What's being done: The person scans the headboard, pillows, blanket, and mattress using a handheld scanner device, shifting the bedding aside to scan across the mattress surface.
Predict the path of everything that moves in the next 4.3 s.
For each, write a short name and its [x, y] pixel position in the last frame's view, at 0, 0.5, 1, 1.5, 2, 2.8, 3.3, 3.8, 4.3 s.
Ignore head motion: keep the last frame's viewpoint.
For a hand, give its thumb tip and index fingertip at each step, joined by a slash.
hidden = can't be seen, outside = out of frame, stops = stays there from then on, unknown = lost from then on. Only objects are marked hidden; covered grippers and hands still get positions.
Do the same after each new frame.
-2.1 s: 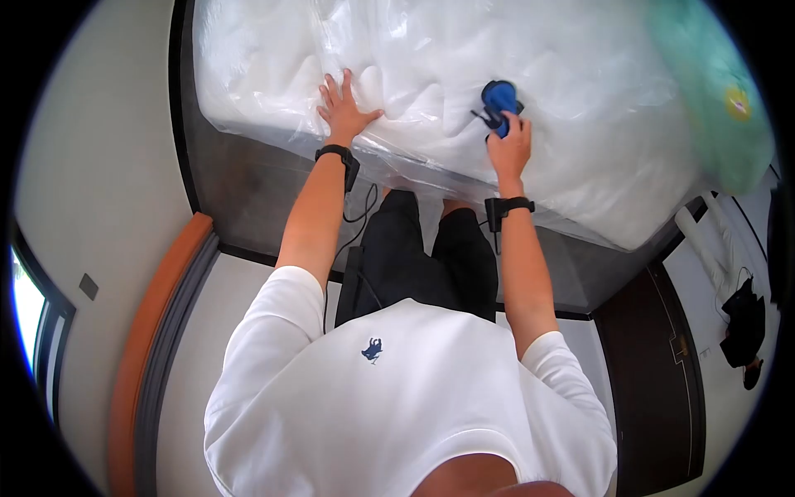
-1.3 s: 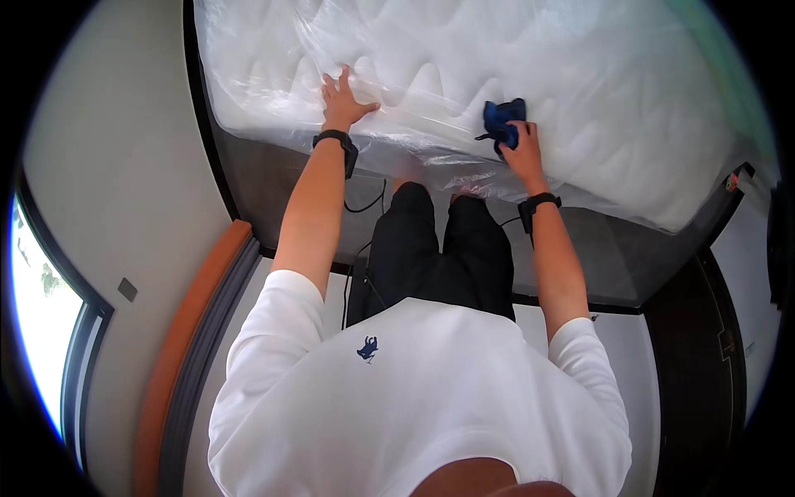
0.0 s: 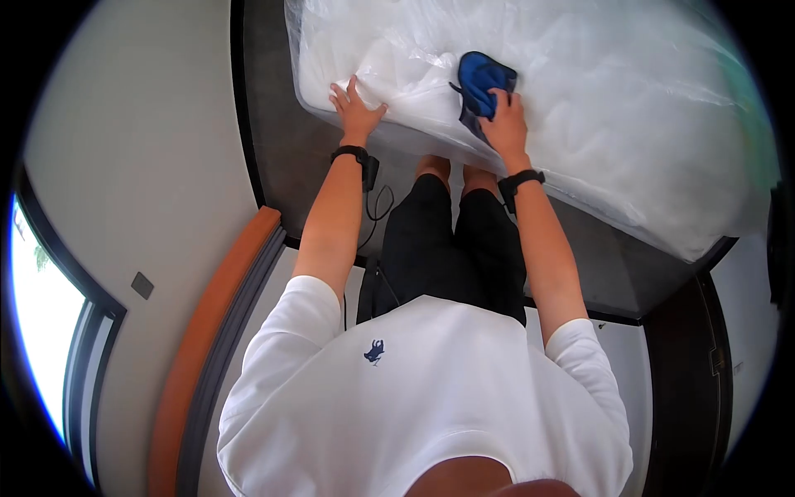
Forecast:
blue and gray cleaning mitt: [484, 87] [607, 125] [426, 55] [326, 64] [460, 82] [360, 47] [374, 99] outside outside
left hand: [387, 104]/[353, 73] [386, 97]/[356, 73] [341, 70]/[333, 68] [310, 75]/[323, 50] [282, 89]/[288, 69] [344, 2]/outside [331, 18]/outside outside unknown
right hand: [483, 113]/[492, 88] [592, 123]/[615, 127] [404, 73]/[427, 55] [334, 90]/[335, 66] [457, 95]/[482, 87] [356, 77]/[371, 59] [367, 119]/[388, 113] outside outside

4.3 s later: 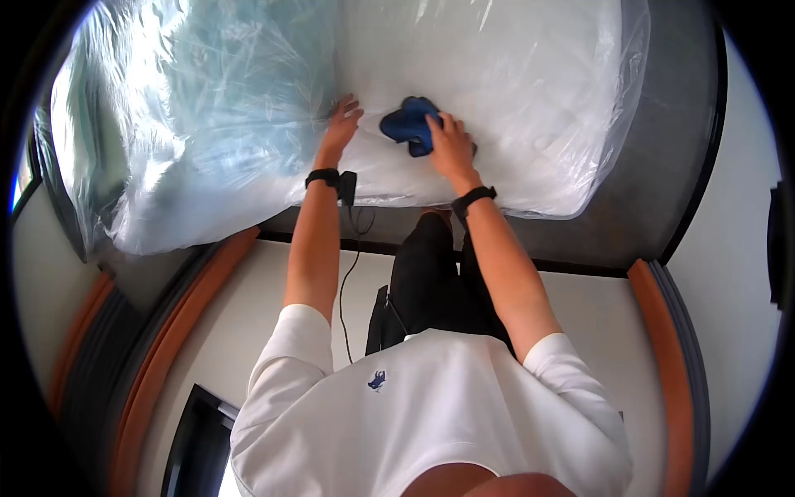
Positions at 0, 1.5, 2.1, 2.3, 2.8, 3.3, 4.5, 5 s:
blue and gray cleaning mitt: [414, 125] [543, 99] [379, 99] [401, 153] [510, 56] [443, 144] [562, 159] [447, 111]
left hand: [361, 108]/[352, 92] [396, 110]/[380, 108] [363, 104]/[351, 86] [374, 111]/[355, 88] [392, 126]/[351, 83] [376, 133]/[340, 87] [392, 136]/[387, 100] [383, 152]/[386, 119]
right hand: [436, 143]/[431, 116] [535, 120]/[551, 88] [398, 121]/[380, 95] [428, 161]/[406, 152] [527, 82]/[518, 52] [468, 160]/[453, 140] [559, 178]/[563, 154] [464, 127]/[455, 97]

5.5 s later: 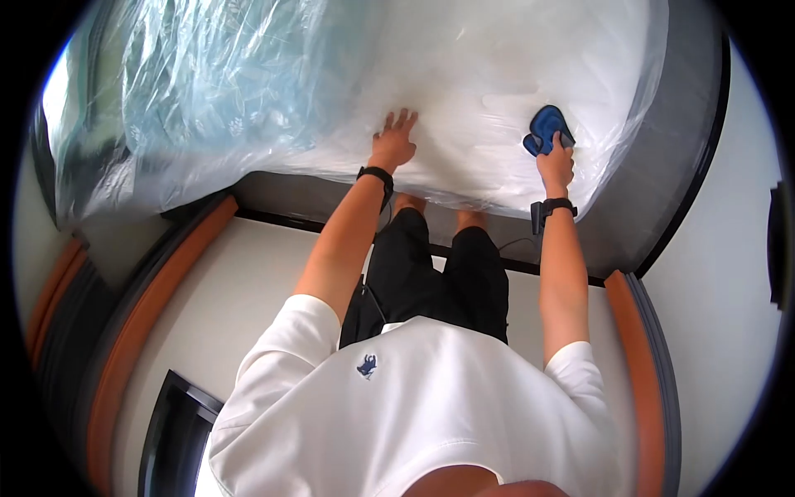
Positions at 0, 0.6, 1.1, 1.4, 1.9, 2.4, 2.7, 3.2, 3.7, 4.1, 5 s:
blue and gray cleaning mitt: [548, 130] [506, 86] [526, 90] [599, 141] [539, 55] [516, 65] [559, 110] [506, 131] [580, 187] [455, 172] [460, 166]
left hand: [407, 143]/[415, 110] [407, 142]/[416, 111] [484, 82]/[502, 58] [480, 82]/[496, 47] [481, 82]/[498, 48] [477, 81]/[497, 48] [485, 79]/[503, 49] [445, 96]/[457, 86] [447, 139]/[443, 103] [439, 136]/[439, 104] [423, 188]/[426, 164]
right hand: [542, 150]/[555, 126] [511, 108]/[514, 73] [536, 106]/[540, 77] [591, 143]/[598, 136] [547, 71]/[546, 50] [511, 85]/[521, 60] [557, 131]/[563, 107] [485, 146]/[503, 122] [564, 196]/[580, 185] [471, 185]/[474, 159] [457, 190]/[454, 160]

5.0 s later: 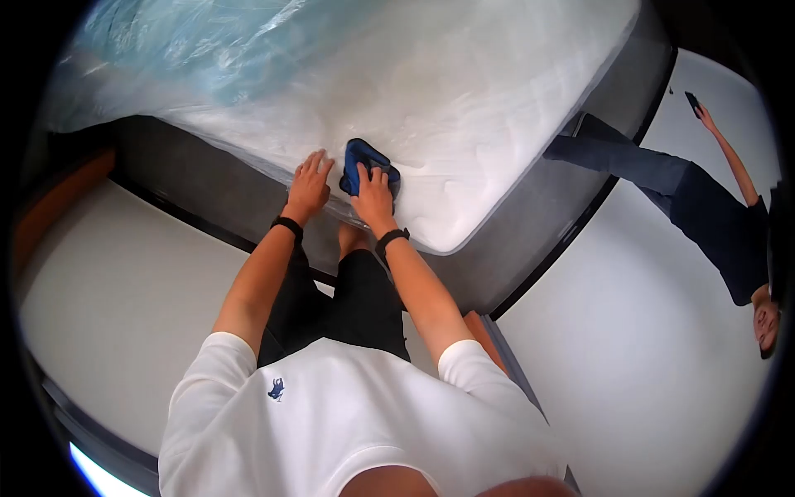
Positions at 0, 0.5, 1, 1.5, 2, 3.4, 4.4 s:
blue and gray cleaning mitt: [368, 169] [408, 209] [398, 196] [382, 189] [455, 219] [379, 90] [404, 170]
light teal blanket in plastic bag: [211, 37] [211, 37] [211, 37] [211, 37] [211, 37] outside outside
left hand: [321, 184]/[333, 159] [319, 173]/[330, 148] [308, 176]/[318, 146] [337, 171]/[341, 147] [329, 178]/[335, 156] [284, 30]/outside [280, 29]/outside
right hand: [357, 193]/[364, 162] [390, 217]/[401, 197] [400, 213]/[409, 196] [382, 201]/[387, 182] [434, 212]/[457, 208] [366, 95]/[378, 69] [399, 161]/[406, 155]

